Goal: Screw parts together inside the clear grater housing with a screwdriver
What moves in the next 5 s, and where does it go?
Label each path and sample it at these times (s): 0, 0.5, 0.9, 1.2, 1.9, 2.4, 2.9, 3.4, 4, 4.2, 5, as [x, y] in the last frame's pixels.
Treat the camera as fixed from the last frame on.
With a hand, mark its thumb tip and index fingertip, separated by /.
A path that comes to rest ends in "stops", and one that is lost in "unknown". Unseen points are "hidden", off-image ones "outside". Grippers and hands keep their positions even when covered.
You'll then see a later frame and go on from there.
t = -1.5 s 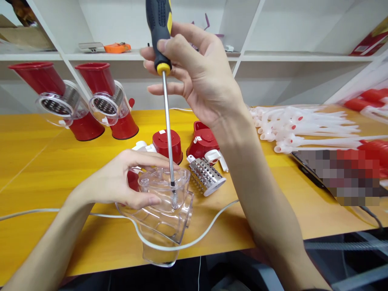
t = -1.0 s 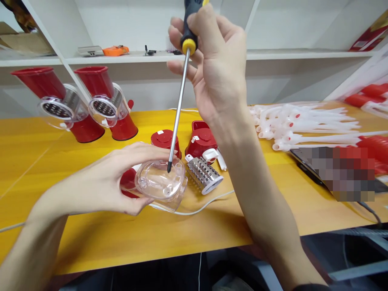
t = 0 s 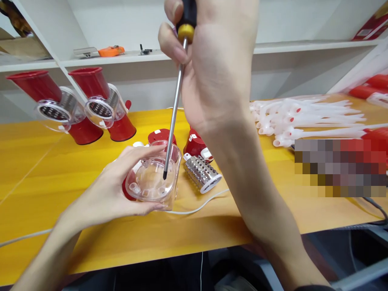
black and yellow screwdriver: [183, 58] [168, 75] [166, 84] [166, 79] [161, 88] [155, 90] [152, 86] [154, 80] [155, 81] [156, 78] [152, 80]
clear plastic grater housing: [154, 178] [152, 202] [148, 200] [147, 201] [147, 210] [145, 213] [143, 207] stops
left hand: [160, 202]/[164, 148] [149, 206]/[167, 162] [138, 185]/[167, 166] [152, 171]/[166, 163] [160, 173]/[167, 166] [157, 177]/[163, 169] [148, 189]/[155, 171] [146, 192]/[153, 173] [143, 196]/[153, 176] stops
right hand: outside outside/[166, 28] [147, 4]/[156, 46] [149, 2]/[159, 29] [141, 33]/[152, 51] outside/[144, 55] [138, 5]/[136, 32] outside/[140, 4] outside outside unknown

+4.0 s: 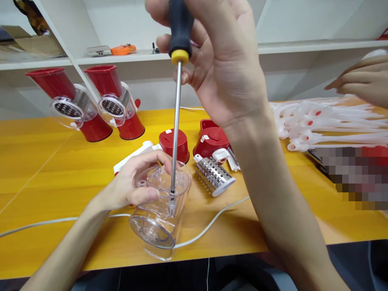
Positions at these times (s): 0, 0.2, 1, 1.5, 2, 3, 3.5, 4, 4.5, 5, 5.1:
black and yellow screwdriver: [179, 77] [179, 75] [179, 76] [184, 75] [178, 69] [179, 70] [182, 69] [179, 67] [185, 68] [175, 71] [173, 70]

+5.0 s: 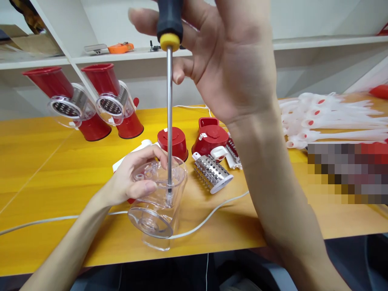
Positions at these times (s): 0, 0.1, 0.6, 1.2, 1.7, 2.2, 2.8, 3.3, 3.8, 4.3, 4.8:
black and yellow screwdriver: [170, 68] [168, 66] [175, 68] [179, 70] [180, 69] [178, 71] [173, 70] [176, 69] [180, 70] [181, 72] [175, 72]

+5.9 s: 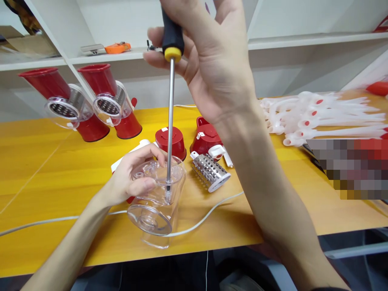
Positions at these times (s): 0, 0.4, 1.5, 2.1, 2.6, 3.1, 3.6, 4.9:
right hand: outside outside outside outside outside outside/[169, 5] unknown

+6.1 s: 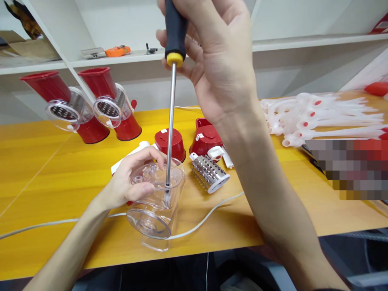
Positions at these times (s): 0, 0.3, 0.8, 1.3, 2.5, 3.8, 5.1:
black and yellow screwdriver: [173, 78] [170, 79] [173, 80] [172, 79] [164, 78] stops

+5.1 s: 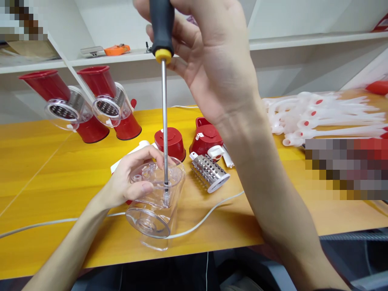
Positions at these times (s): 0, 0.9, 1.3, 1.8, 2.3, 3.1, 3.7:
black and yellow screwdriver: [164, 76] [166, 78] [172, 78] [173, 77] [173, 78] [175, 75] [175, 78]
left hand: [156, 189]/[160, 171] [157, 191]/[160, 171] [156, 190]/[159, 171] [156, 189]/[160, 171] [157, 189]/[160, 171] [147, 186]/[158, 169] [153, 186]/[159, 170]

